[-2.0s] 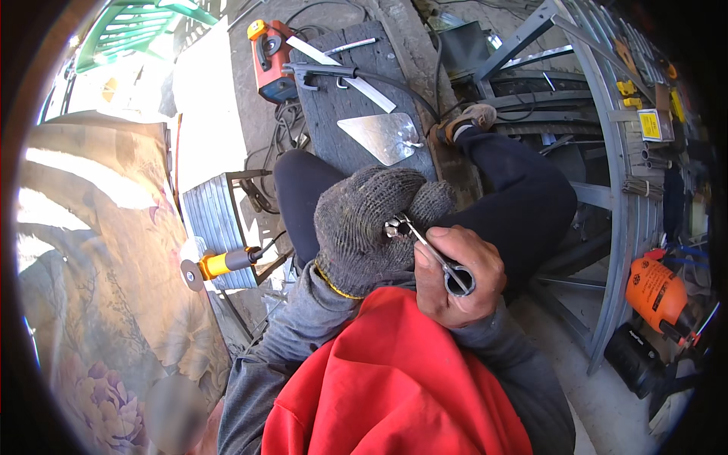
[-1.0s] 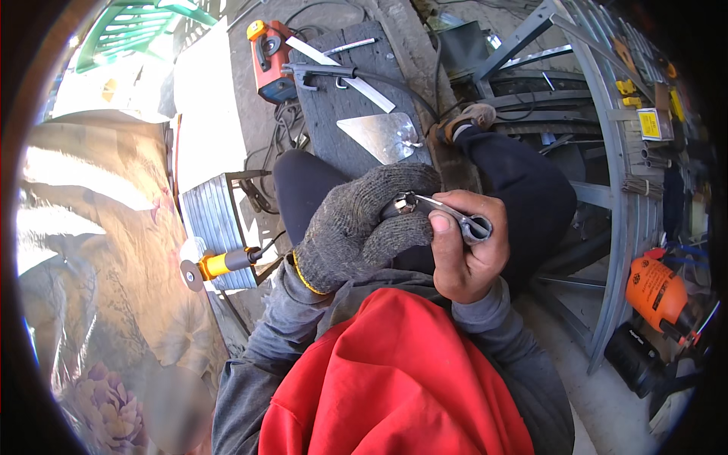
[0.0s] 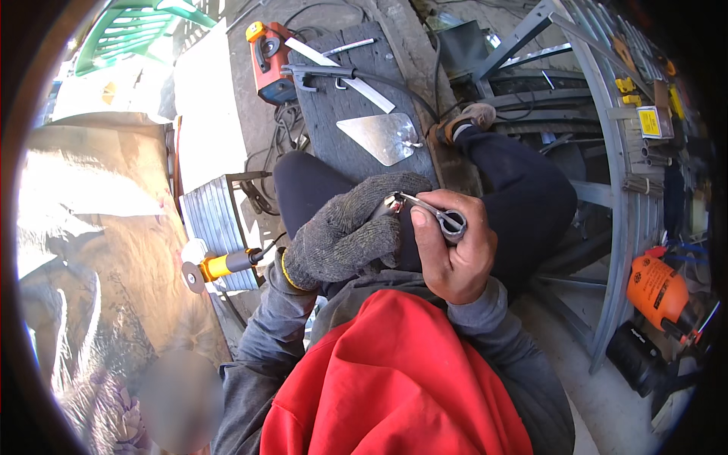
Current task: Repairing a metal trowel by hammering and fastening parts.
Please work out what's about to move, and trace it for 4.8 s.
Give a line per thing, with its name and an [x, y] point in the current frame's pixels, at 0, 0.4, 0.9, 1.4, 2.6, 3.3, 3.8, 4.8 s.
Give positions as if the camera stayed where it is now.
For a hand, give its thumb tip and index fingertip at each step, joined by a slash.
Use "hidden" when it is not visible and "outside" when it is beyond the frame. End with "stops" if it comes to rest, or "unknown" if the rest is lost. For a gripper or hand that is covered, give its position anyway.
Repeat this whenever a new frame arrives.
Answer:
metal chipping hammer: [450, 225] [453, 228] [485, 204] [473, 206] [458, 159] [458, 163] [450, 167] [463, 168]
shiny metal tube handle: [390, 206] [398, 202] [384, 190] [371, 215] [415, 171] [410, 154] stops
left hand: [401, 235]/[410, 191] [411, 219]/[408, 176] [397, 208]/[395, 185] [342, 192]/[405, 212] [418, 170]/[413, 153] [415, 162]/[410, 148] [415, 164]/[405, 154] [413, 167]/[404, 156]
right hand: [411, 215]/[430, 194] [413, 211]/[436, 198] [451, 190]/[455, 180] [462, 193]/[449, 174] [453, 167]/[455, 170] [460, 184]/[461, 183] [450, 191]/[453, 187] [455, 186]/[456, 182]

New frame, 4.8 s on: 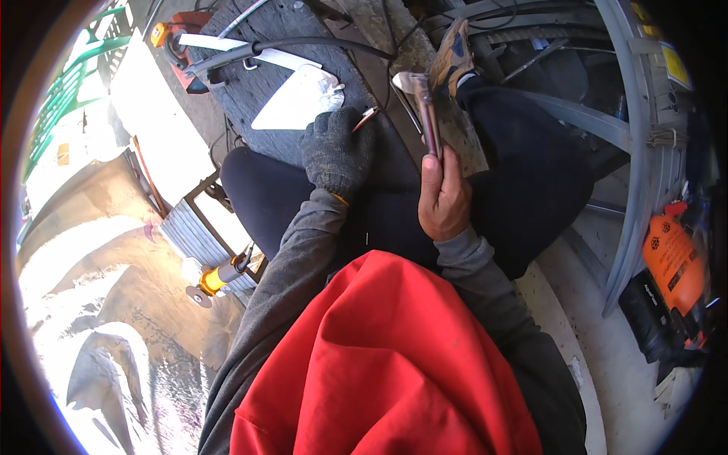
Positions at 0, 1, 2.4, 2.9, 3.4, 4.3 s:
metal chipping hammer: [430, 125] [417, 123] [418, 120] [406, 117] [405, 116] [422, 113]
shiny metal tube handle: [363, 121] [363, 121] [364, 111] [359, 109] stops
left hand: [369, 128]/[355, 118] [366, 129]/[353, 121] [361, 119]/[353, 105] [362, 118]/[353, 105] [358, 115]/[350, 102] [354, 115]/[348, 100]

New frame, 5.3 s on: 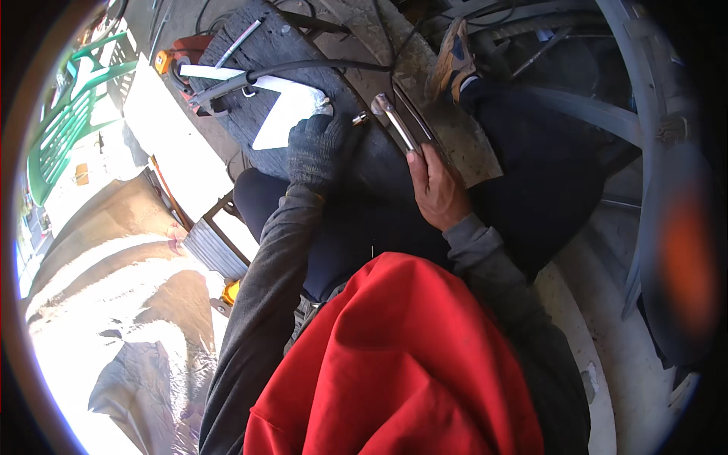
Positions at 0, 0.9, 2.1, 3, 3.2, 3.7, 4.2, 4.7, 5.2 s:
metal chipping hammer: [402, 129] [399, 123] [412, 128] [390, 130] [418, 127] [398, 126] [392, 132] [384, 135] [365, 162]
shiny metal tube handle: [356, 121] [353, 116] [354, 116] [353, 114] [355, 114] [354, 114] [352, 118] [311, 155] [301, 239]
left hand: [356, 127]/[347, 114] [347, 127]/[342, 110] [345, 126]/[341, 108] [347, 126]/[341, 110] [349, 126]/[340, 111] [350, 127]/[342, 111] [351, 127]/[341, 110] [327, 166]/[311, 145] [307, 237]/[275, 220]
right hand: [409, 150]/[415, 147] [404, 154]/[412, 146] [405, 155]/[414, 147] [402, 163]/[411, 149] [410, 155]/[419, 144] [401, 156]/[411, 153] [399, 158]/[410, 157] [396, 158]/[403, 140] [383, 164]/[388, 151]

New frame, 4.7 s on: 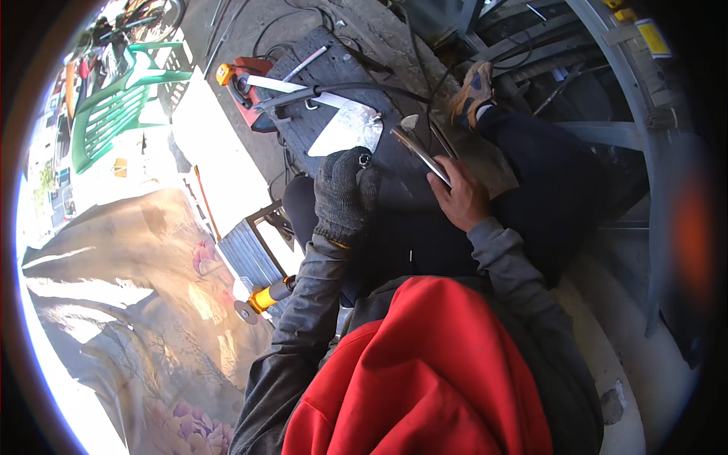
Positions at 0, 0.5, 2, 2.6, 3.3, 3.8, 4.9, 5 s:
metal chipping hammer: [423, 156] [405, 181] [409, 174] stops
shiny metal tube handle: [364, 162] [358, 209] [467, 193] [459, 182] [487, 162] [501, 170] stops
pointed steel trowel blade: [348, 132] [348, 132] [329, 128] [380, 158] hidden hidden hidden hidden
left hand: [377, 173]/[365, 153] [361, 212]/[340, 184] [384, 134]/[379, 122] [380, 185]/[375, 138] [443, 183]/[442, 168] [458, 194]/[453, 185] [461, 189]/[461, 182] [463, 193]/[462, 185]
right hand: [433, 176]/[438, 162] [421, 184]/[425, 173] [478, 197]/[455, 190] [464, 201]/[464, 172] [501, 173]/[497, 152] [516, 181]/[510, 161] stops

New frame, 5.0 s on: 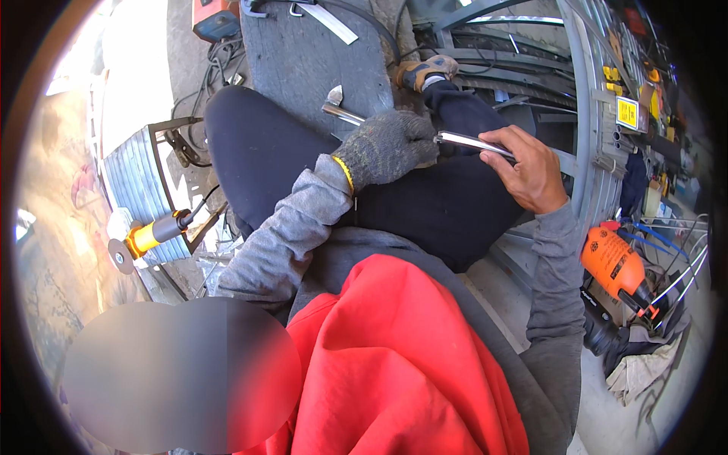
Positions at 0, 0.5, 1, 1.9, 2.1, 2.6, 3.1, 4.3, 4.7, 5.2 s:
shiny metal tube handle: [475, 143] [461, 179] [453, 188] [460, 172] [454, 148] [443, 162] [418, 154] [426, 192] [422, 199] [402, 208]
pointed steel trowel blade: hidden [354, 144] [359, 148] [391, 162] [388, 161] [400, 156] [409, 171] [325, 56] [365, 95] [325, 103]
left hand: [432, 151]/[428, 145] [425, 183]/[422, 173] [422, 188]/[419, 179] [381, 181]/[378, 155] [370, 176]/[359, 146] [371, 141]/[341, 128] [350, 143]/[365, 171] unknown
right hand: [488, 155]/[490, 139] [473, 191]/[465, 169] [464, 197]/[455, 176] [462, 183]/[463, 163] [440, 171]/[446, 158] [437, 177]/[443, 170] [429, 170]/[439, 156] [434, 221]/[431, 172] [432, 233]/[408, 183] [398, 235]/[396, 185]

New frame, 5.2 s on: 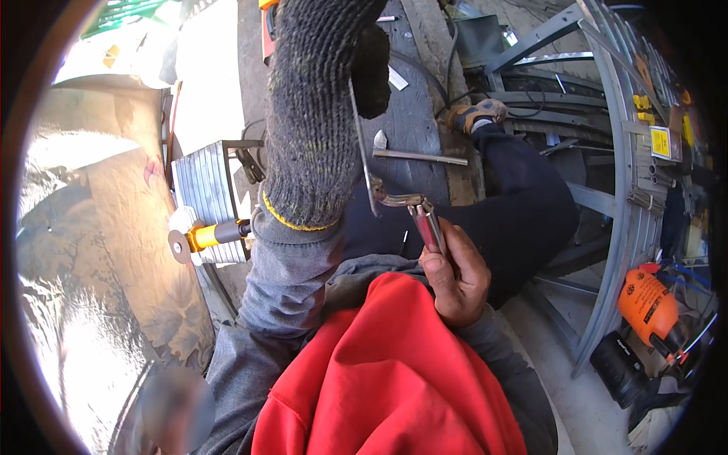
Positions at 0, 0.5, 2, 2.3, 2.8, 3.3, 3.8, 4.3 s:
shiny metal tube handle: [431, 233] [404, 251] [401, 222] [400, 213] [397, 217] [405, 215] [411, 227] [422, 219]
pointed steel trowel blade: [362, 142] [355, 156] [416, 144] [405, 139] [398, 144] [390, 141] [363, 165] [349, 182]
left hand: [407, 18]/[461, 34] [441, 55]/[461, 64] [445, 68]/[460, 69] [413, 83]/[425, 74] [408, 104]/[427, 82] [386, 101]/[400, 80] [350, 108]/[378, 88] [347, 208]/[346, 186]
right hand: [425, 256]/[429, 215] [405, 273]/[406, 234] [405, 244]/[400, 235] [406, 230]/[407, 230] [405, 231]/[405, 237] [409, 227]/[413, 233] [408, 239]/[415, 227] [419, 228]/[428, 208]

